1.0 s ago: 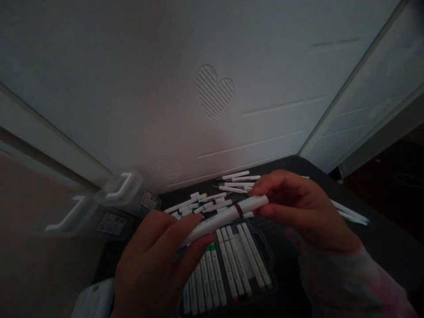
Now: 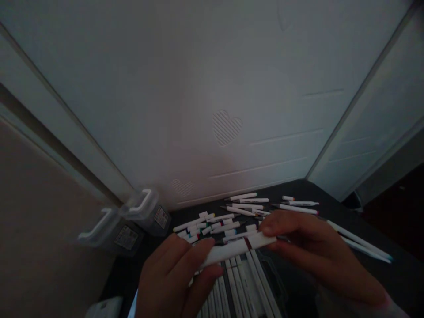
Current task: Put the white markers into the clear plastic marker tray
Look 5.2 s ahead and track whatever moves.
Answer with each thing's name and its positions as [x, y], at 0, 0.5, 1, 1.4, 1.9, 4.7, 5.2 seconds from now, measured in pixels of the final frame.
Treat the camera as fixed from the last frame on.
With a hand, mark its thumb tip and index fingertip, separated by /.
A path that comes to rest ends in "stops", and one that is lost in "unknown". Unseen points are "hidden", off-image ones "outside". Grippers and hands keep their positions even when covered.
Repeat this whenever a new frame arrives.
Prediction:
white marker with dark red band: [224, 253] [239, 254] [258, 254] [257, 270] [249, 274] [269, 259] [253, 270]
white marker cap: [262, 239] [279, 246] [291, 244] [291, 257] [282, 259] [295, 245] [291, 249]
right hand: [270, 244]/[263, 235] [300, 202]/[260, 204] [284, 197]/[262, 214] [283, 214]/[256, 228] [272, 214]/[248, 225] [270, 210]/[258, 221] [266, 209]/[256, 220]

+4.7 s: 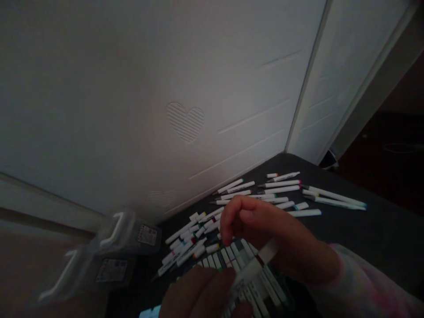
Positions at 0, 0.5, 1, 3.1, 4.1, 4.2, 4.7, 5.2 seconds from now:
white marker with dark red band: [242, 279] [230, 293] [246, 266] [187, 254] [225, 263] [226, 273] [225, 278] [214, 288]
white marker cap: [269, 251] [268, 251] [269, 245] [147, 237] [188, 285] [187, 299] [187, 309] [179, 313]
right hand: [238, 214]/[230, 229] [235, 213]/[228, 227] [238, 210]/[230, 222] [197, 266]/[191, 268] [231, 269]/[226, 262] [235, 289]/[229, 273] [234, 288]/[229, 278] [226, 295]/[218, 291]

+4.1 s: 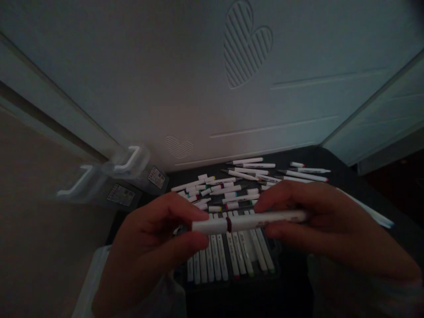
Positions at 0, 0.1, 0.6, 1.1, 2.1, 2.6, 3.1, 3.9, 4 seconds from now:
white marker with dark red band: [260, 221] [261, 230] [261, 234] [239, 239] [255, 241] [253, 249] [243, 253] [236, 209] [236, 202]
white marker cap: [209, 227] [209, 239] [211, 247] [196, 248] hidden hidden hidden [192, 187] [195, 178]
left hand: [205, 233]/[205, 225] [205, 254]/[207, 236] [201, 268]/[200, 249] [195, 194]/[217, 216] [237, 218]/[264, 206] [231, 201]/[264, 204] [232, 202]/[255, 194] [201, 210]/[227, 183] [238, 214]/[241, 189]
right hand: [262, 229]/[253, 220] [264, 247]/[255, 231] [262, 246]/[251, 235] [243, 248]/[233, 242] [250, 263]/[248, 261] [246, 264]/[244, 261] [240, 260]/[242, 262] [241, 222]/[233, 209] [244, 216]/[238, 206]

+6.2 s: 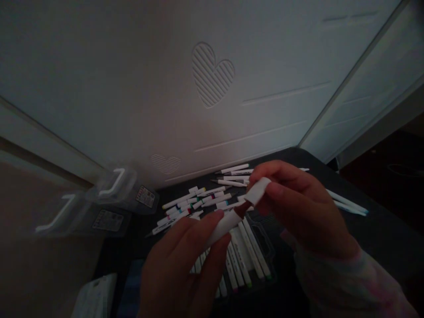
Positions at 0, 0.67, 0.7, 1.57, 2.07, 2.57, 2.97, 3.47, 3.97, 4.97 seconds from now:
white marker with dark red band: [219, 231] [242, 235] [244, 234] [255, 237] [238, 225] [239, 225] [239, 226] [239, 233] [280, 237] [246, 223]
white marker cap: [258, 190] [272, 217] [274, 218] hidden hidden hidden hidden hidden [313, 217] [267, 181]
left hand: [223, 237]/[225, 216] [238, 246]/[239, 224] [239, 246]/[241, 225] [262, 251]/[242, 228] [133, 293]/[139, 282] [150, 289]/[128, 270] [148, 281]/[118, 270] [251, 243]/[244, 235] [277, 252]/[260, 240] [237, 206]/[248, 247]
right hand: [262, 186]/[254, 181] [293, 190]/[248, 188] [296, 181]/[248, 184] unknown

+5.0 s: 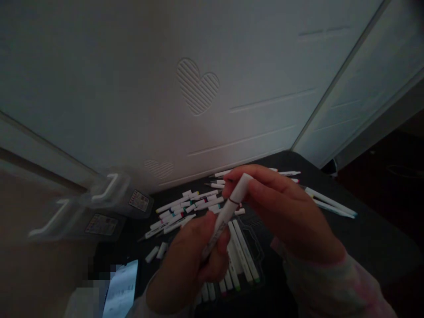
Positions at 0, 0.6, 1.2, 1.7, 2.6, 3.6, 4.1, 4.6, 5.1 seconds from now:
white marker with dark red band: [220, 227] [233, 222] [236, 243] [237, 247] [242, 250] [242, 250] [242, 250] [248, 254] hidden
white marker cap: [241, 187] [232, 179] [229, 222] [230, 226] [233, 227] [233, 227] [233, 227] [238, 230] hidden
clear plastic marker case: [220, 262] [220, 262] [220, 262] [220, 262] [220, 262] [220, 262] [220, 262] [216, 271] [222, 278]
left hand: [214, 211]/[223, 250] [238, 244]/[240, 228] [238, 272]/[240, 260] [241, 280]/[239, 257] [248, 299]/[239, 253] [203, 267]/[201, 250] [165, 281]/[155, 266] [166, 296]/[164, 270] outside/[189, 287]
right hand: [243, 184]/[229, 178] [231, 191]/[223, 176] [228, 224]/[228, 220] [228, 225]/[227, 225] [241, 218]/[233, 218] [243, 220]/[245, 224] [250, 231]/[247, 227] [267, 253]/[264, 233] outside/[244, 263]

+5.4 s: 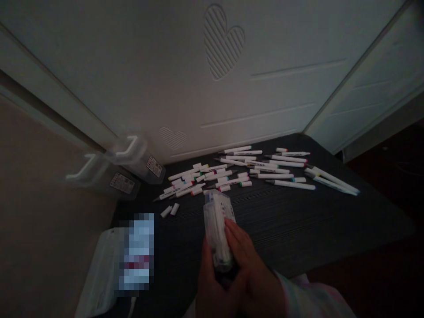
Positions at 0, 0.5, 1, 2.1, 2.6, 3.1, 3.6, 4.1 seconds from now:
clear plastic marker case: [219, 229] [227, 224] [230, 223] [234, 231] stops
left hand: [233, 272]/[208, 234] [202, 217]/[197, 200] [207, 213]/[202, 202] [204, 214]/[202, 202] stops
right hand: [227, 280]/[226, 232] [243, 201]/[238, 187] [244, 202]/[243, 191] [247, 207]/[240, 193] [248, 205]/[245, 198] stops

